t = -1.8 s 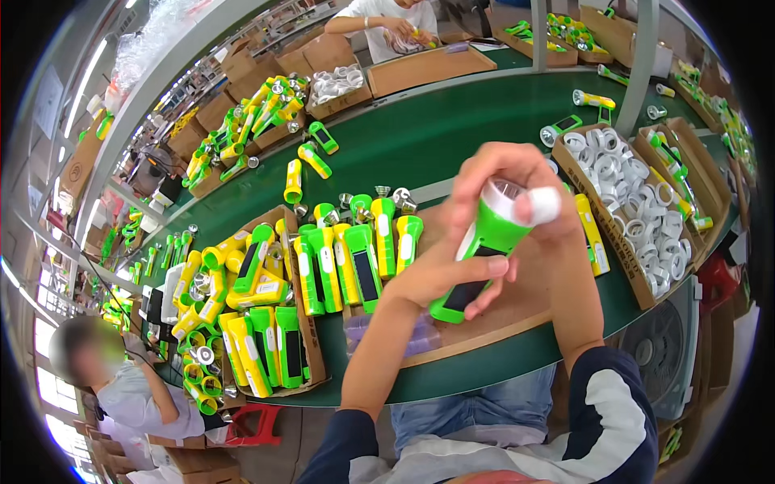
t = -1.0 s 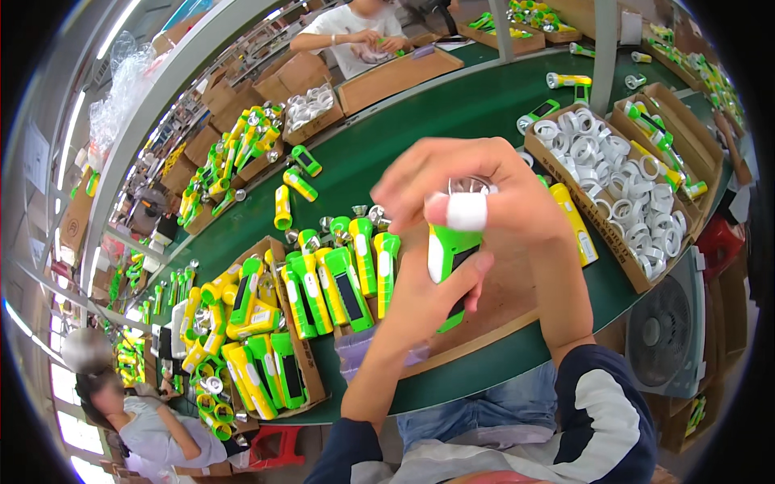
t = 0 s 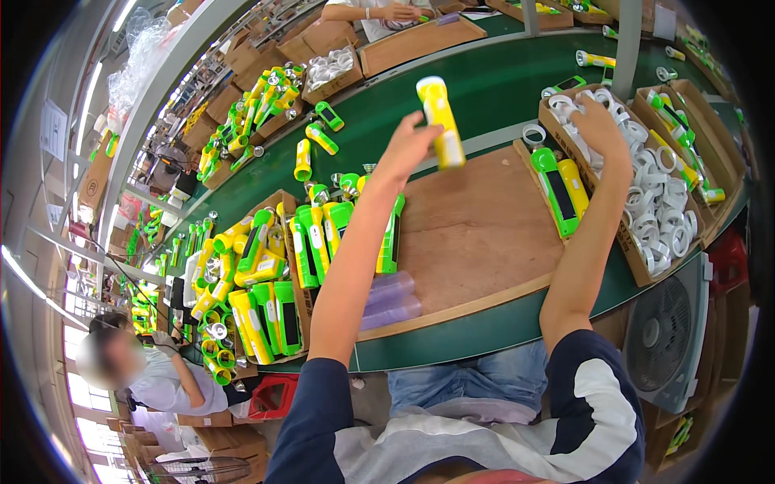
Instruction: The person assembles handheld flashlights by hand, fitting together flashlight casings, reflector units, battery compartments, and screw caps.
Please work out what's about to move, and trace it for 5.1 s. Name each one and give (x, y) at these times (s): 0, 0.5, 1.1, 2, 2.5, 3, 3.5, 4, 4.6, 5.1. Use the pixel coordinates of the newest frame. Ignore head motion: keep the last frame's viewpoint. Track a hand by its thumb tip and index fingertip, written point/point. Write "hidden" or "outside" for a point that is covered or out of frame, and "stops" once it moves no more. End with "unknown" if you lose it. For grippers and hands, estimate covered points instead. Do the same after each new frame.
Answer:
green and yellow flashlight: (441, 121) (575, 58) stops
green and yellow flashlight: (390, 236) (388, 236) (293, 193) (217, 258) (247, 217) (268, 205) (275, 201) (298, 199) (304, 210) (308, 204)
white screw ring: hidden hidden hidden hidden (413, 260) (463, 274) stops
clear plastic lens: hidden hidden hidden hidden (413, 267) (414, 244) (389, 177) hidden hidden (392, 226)
left hand: (444, 125)/(431, 116) (401, 217)/(382, 199) (306, 170)/(273, 142) (257, 196)/(239, 171) (282, 203)/(258, 171) (295, 202)/(272, 167) (339, 193)/(306, 154) (379, 205)/(351, 160) (385, 222)/(364, 166) (386, 222)/(363, 170)
right hand: (572, 109)/(579, 97) (600, 120)/(606, 115) (593, 131)/(595, 125) (422, 285)/(424, 267) (418, 274)/(412, 269) (424, 251)/(403, 246) (405, 164)/(371, 146) (417, 168)/(382, 163) (425, 215)/(360, 200) (419, 216)/(360, 195)

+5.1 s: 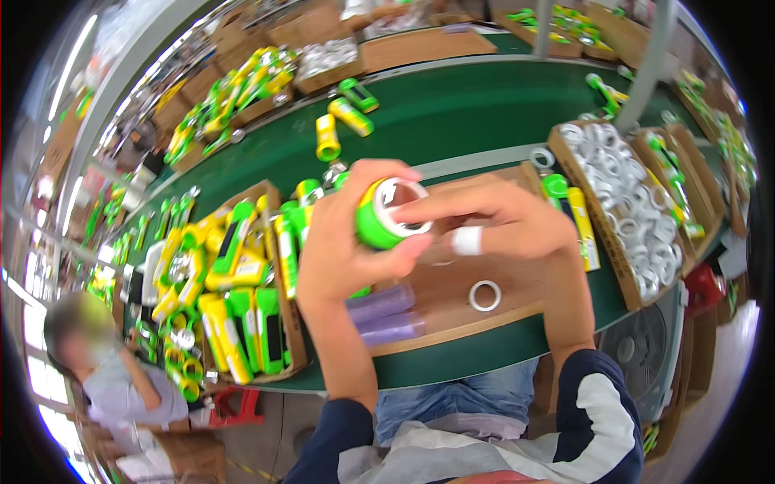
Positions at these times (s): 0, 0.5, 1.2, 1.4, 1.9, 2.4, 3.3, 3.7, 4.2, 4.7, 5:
green and yellow flashlight: (387, 218) (383, 223) (424, 224) (410, 224) (332, 211) (420, 207) (427, 266) (491, 257) (511, 223) (504, 191) (496, 192)
white screw ring: (484, 295) (484, 295) (484, 295) (484, 295) (480, 303) (487, 139) (451, 220) (524, 181) (530, 188) (519, 156) (508, 159)
clear plastic lens: (438, 247) (438, 232) (436, 211) (421, 212) (342, 192) (431, 192) hidden hidden hidden hidden hidden
left hand: (428, 241)/(409, 177) (417, 239)/(403, 183) (449, 244)/(434, 187) (446, 239)/(428, 185) (373, 214)/(347, 164) (453, 220)/(441, 166) (419, 225)/(473, 187) (521, 306)/(534, 262) (502, 254)/(492, 201) (521, 223)/(496, 184) (499, 219)/(477, 184)
right hand: (466, 237)/(405, 207) (453, 232)/(396, 214) (439, 209)/(401, 176) (448, 227)/(429, 192) (490, 298)/(479, 278) (506, 119)/(491, 109) (423, 260)/(380, 190) (573, 239)/(531, 230) (545, 174)/(470, 137) (543, 101)/(473, 125) (486, 124)/(487, 142)

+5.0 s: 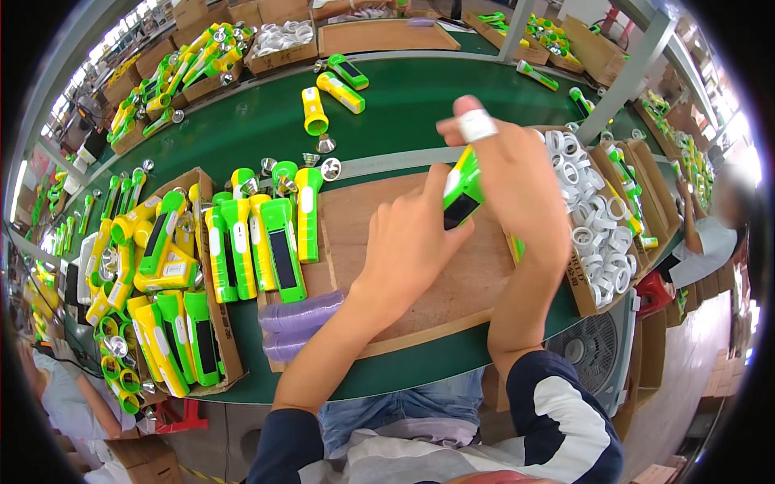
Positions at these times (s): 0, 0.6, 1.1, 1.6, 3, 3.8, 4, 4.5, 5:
green and yellow flashlight: (463, 194) (429, 188) (422, 182) (395, 161) (431, 173) (482, 204) (480, 193) (465, 104) (472, 93)
white screw ring: (498, 161) (470, 165) (468, 176) (435, 162) (469, 143) (519, 190) (520, 174) (469, 102) (454, 94)
clear plastic lens: hidden (464, 163) (454, 175) (423, 164) hidden hidden hidden hidden hidden
left hand: (462, 223)/(441, 182) (446, 226)/(427, 153) (427, 208)/(405, 139) (375, 172)/(367, 110) (460, 200)/(419, 135) (508, 240)/(493, 181) (499, 224)/(470, 177) (301, 211)/(269, 199) (310, 224)/(274, 200)
right hand: (464, 118)/(458, 138) (487, 165)/(415, 123) (482, 135)/(389, 113) (451, 196)/(395, 82) (442, 150)/(423, 100) (542, 214)/(522, 166) (539, 189)/(503, 135) (484, 105)/(486, 90) (377, 166)/(360, 156)

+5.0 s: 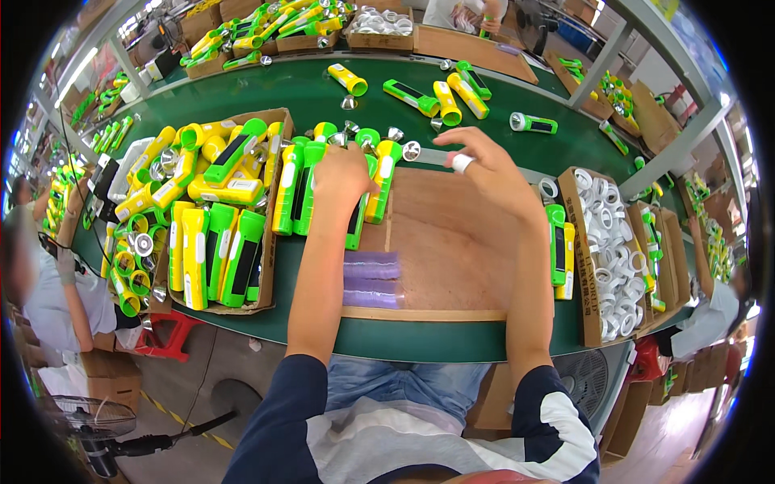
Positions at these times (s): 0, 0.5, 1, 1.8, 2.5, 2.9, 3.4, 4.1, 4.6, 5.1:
green and yellow flashlight: (357, 208) (455, 153) (492, 177) (469, 169) (390, 134) (500, 228) (520, 241) (515, 226) (511, 247) (527, 264)
white screw ring: hidden hidden hidden hidden hidden hidden hidden hidden (622, 203) (573, 243)
clear plastic lens: hidden hidden hidden hidden (399, 269) (538, 263) (531, 241) (524, 226) (550, 227) hidden
left hand: (377, 189)/(351, 157) (449, 185)/(456, 113) (499, 211)/(500, 135) (497, 208)/(494, 141) (438, 158)/(425, 84) (499, 249)/(521, 197) (519, 272)/(541, 220) (517, 258)/(534, 205) (553, 260)/(554, 233) (571, 274)/(571, 234)
right hand: (462, 154)/(448, 141) (505, 116)/(512, 97) (544, 156)/(544, 138) (498, 222)/(483, 178) (405, 277)/(409, 262) (558, 252)/(549, 256) (547, 236)/(549, 235) (608, 237)/(613, 234) (624, 222)/(620, 182) (547, 295)/(573, 208)

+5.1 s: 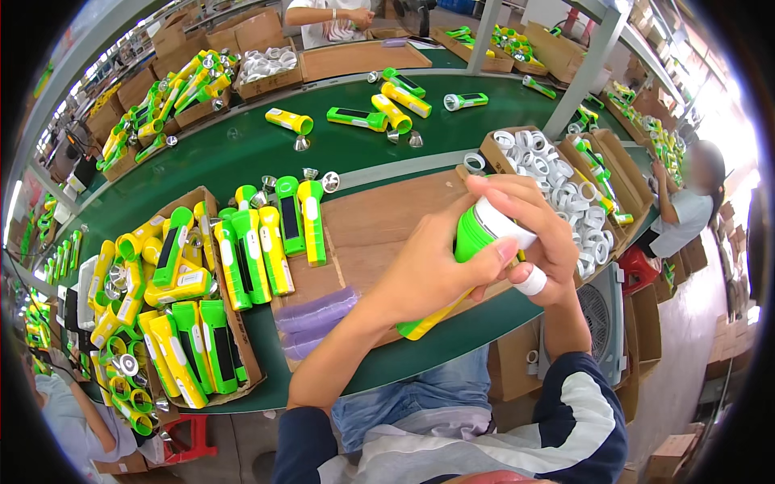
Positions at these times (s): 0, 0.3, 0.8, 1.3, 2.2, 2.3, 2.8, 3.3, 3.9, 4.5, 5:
green and yellow flashlight: (466, 260) (469, 271) (511, 235) (528, 340) (488, 234) (503, 234) (483, 201) (478, 219) (480, 227) (445, 142) (494, 116)
white screw ring: (504, 223) (508, 224) (555, 190) (541, 198) (517, 212) (515, 207) (501, 176) (504, 208) (510, 199) (459, 113) (491, 104)
clear plastic lens: hidden hidden hidden hidden hidden hidden (463, 178) (460, 210) hidden hidden hidden
left hand: (515, 250)/(504, 208) (523, 245)/(498, 194) (523, 285)/(516, 242) (528, 353)/(536, 318) (452, 265)/(444, 226) (454, 262)/(446, 221) (428, 232)/(409, 194) (424, 250)/(411, 201) (462, 260)/(444, 216) (453, 136)/(443, 146) (444, 92)/(427, 81)
right hand: (498, 280)/(491, 190) (487, 291)/(492, 202) (575, 232)/(560, 173) (645, 341)/(588, 339) (513, 171)/(455, 189) (529, 194)/(462, 192) (499, 171)/(464, 145) (483, 202)/(451, 181) (484, 206)/(465, 202) (513, 277)/(511, 264) (496, 300)/(502, 290)

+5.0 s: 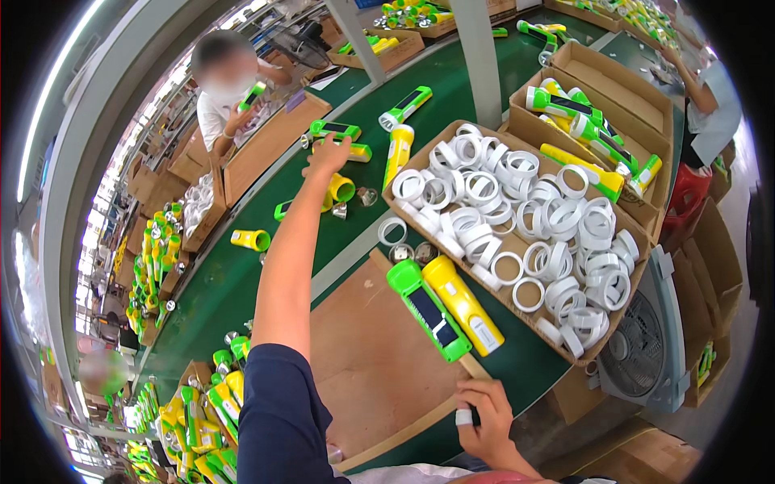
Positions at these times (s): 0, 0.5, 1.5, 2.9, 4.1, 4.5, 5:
green and yellow flashlight casing: (335, 129) (326, 118) (272, 373) stops
yellow and green flashlight casing: (351, 151) (325, 131) (223, 337) (223, 337) (229, 307) (253, 365) (281, 366)
yellow flashlight casing: (335, 186) (335, 186) hidden (343, 323) (344, 339) (343, 338) (357, 342)
green flashlight casing: (285, 211) (285, 211) (201, 261) hidden hidden hidden hidden
left hand: (355, 136)/(336, 132) (366, 130)/(352, 123) (227, 262)/(222, 256) (245, 298)/(234, 278) (248, 299)/(224, 282) (257, 337)/(231, 320) (215, 297)/(195, 284)
right hand: (466, 405)/(466, 397) (456, 406)/(462, 393) (485, 383)/(477, 380) (311, 371)/(306, 360) (317, 380)/(302, 364) (315, 378)/(300, 361) (319, 380)/(307, 361)

